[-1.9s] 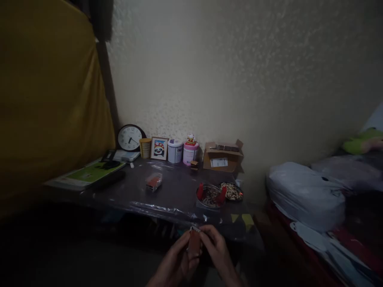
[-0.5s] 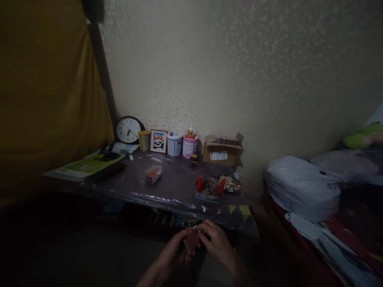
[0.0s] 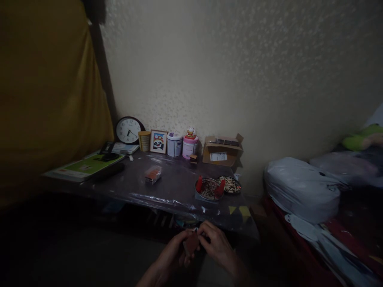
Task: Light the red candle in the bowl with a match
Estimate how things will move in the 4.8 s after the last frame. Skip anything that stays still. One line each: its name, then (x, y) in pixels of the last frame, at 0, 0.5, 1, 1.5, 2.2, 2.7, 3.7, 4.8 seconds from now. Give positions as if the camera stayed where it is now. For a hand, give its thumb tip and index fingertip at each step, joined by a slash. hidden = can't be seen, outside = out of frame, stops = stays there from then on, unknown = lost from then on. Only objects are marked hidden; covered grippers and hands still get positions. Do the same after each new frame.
small brown matchbox: (191, 243) (191, 243) (191, 243) (189, 239) (190, 239) (187, 236) (185, 233) (191, 224)
wooden matchstick: hidden hidden hidden (201, 230) (198, 232) (205, 224) (202, 222) (198, 223)
left hand: (191, 231)/(199, 236) (191, 231)/(198, 231) (191, 232)/(196, 226) (187, 229)/(192, 222) (190, 225)/(194, 223) (186, 224)/(191, 227) (186, 218)/(190, 228) (188, 224)/(189, 219)
right hand: (202, 236)/(198, 238) (201, 236)/(197, 239) (200, 234)/(198, 240) (204, 228)/(202, 233) (201, 234)/(198, 236) (207, 220)/(209, 224) (205, 221)/(203, 220) (201, 224)/(198, 222)

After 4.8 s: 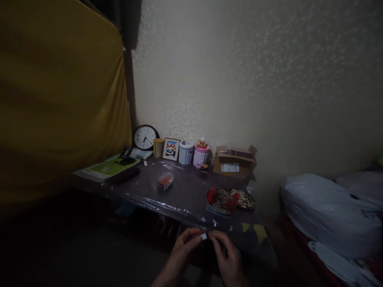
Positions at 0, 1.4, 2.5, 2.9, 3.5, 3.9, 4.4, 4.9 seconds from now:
small brown matchbox: (203, 238) (199, 227) (189, 225) stops
wooden matchstick: (210, 237) (211, 224) (228, 211) (224, 206) (224, 196) (221, 192) (218, 188) (217, 187)
left hand: (200, 237)/(200, 232) (194, 228)/(196, 229) (188, 221)/(190, 224) stops
right hand: (213, 239)/(210, 237) (217, 234)/(213, 228) (233, 217)/(232, 216) (230, 209)/(229, 210) (228, 199)/(228, 199) (226, 196)/(227, 195) (223, 190)/(223, 191) (222, 188)/(221, 190)

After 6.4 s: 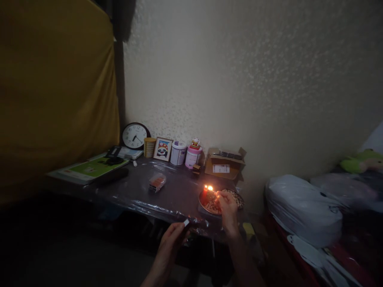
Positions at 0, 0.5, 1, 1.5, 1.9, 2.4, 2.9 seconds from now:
small brown matchbox: (186, 226) (186, 226) (188, 226) (187, 228) (187, 230) (199, 243) (197, 249)
wooden matchstick: (214, 191) (245, 206) (249, 210) (243, 198) hidden hidden hidden
right hand: (218, 194)/(218, 194) (253, 205)/(255, 208) (253, 212)/(253, 213) (243, 200)/(242, 201) (241, 208)/(240, 209) (205, 242)/(202, 238) (199, 249)/(198, 250)

